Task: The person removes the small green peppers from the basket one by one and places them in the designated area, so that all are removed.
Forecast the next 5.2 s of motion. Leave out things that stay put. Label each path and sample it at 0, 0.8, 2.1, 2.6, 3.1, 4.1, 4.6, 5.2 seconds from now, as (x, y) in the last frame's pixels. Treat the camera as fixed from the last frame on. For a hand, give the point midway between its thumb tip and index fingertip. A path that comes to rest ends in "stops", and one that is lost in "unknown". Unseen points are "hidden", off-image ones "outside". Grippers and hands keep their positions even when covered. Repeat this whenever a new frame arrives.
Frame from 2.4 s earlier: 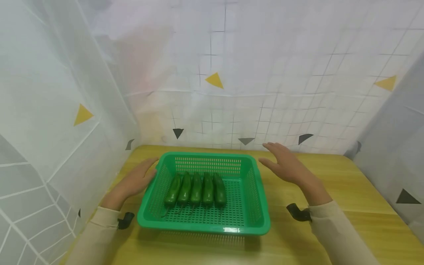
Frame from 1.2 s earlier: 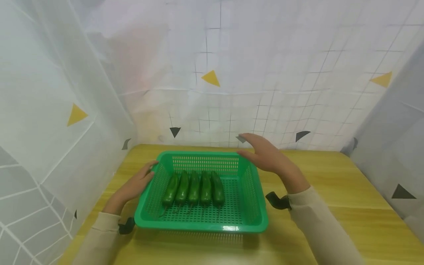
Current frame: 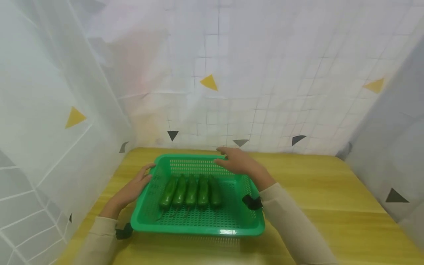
small green pepper: (215, 193) (215, 193) (215, 194) (216, 193) (216, 191) (218, 175) (229, 169) (241, 168)
right hand: (220, 155) (220, 168) (219, 183) (219, 184) (218, 179) (223, 167) (233, 159) (246, 160)

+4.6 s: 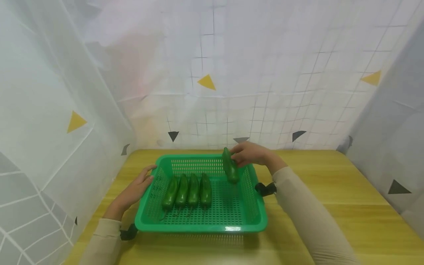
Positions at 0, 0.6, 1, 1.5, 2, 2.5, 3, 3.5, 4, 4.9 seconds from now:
small green pepper: (230, 167) (242, 165) (248, 168) (259, 174) (268, 180) (268, 188) (267, 194) stops
right hand: (234, 157) (246, 157) (253, 159) (264, 163) (272, 170) (274, 179) (272, 185) (272, 185) (272, 175) (262, 159)

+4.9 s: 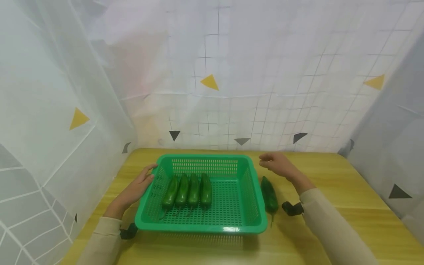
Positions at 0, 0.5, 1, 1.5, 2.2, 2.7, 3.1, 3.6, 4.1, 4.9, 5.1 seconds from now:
right hand: (264, 160) (257, 152) (248, 147) (235, 148) (223, 158) (217, 164) (213, 170) (210, 174) (211, 180) stops

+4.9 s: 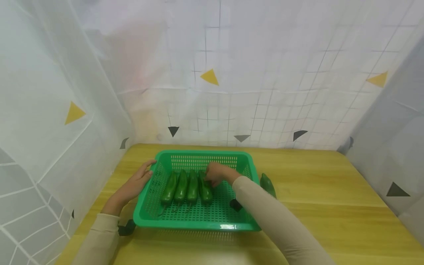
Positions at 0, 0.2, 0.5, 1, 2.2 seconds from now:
small green pepper: (205, 188) (205, 188) (205, 184) (210, 177) (215, 173)
right hand: (209, 179) (209, 179) (210, 176) (215, 169) (220, 162)

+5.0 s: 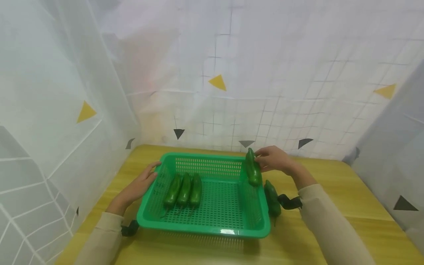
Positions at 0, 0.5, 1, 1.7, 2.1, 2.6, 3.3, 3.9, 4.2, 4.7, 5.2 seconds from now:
small green pepper: (253, 169) (259, 170) (270, 173) (280, 183) (283, 189) (287, 196) (284, 199) stops
right hand: (258, 159) (264, 161) (274, 162) (284, 173) (288, 179) (293, 187) (288, 190) (285, 175) (276, 164) (264, 156) (252, 151)

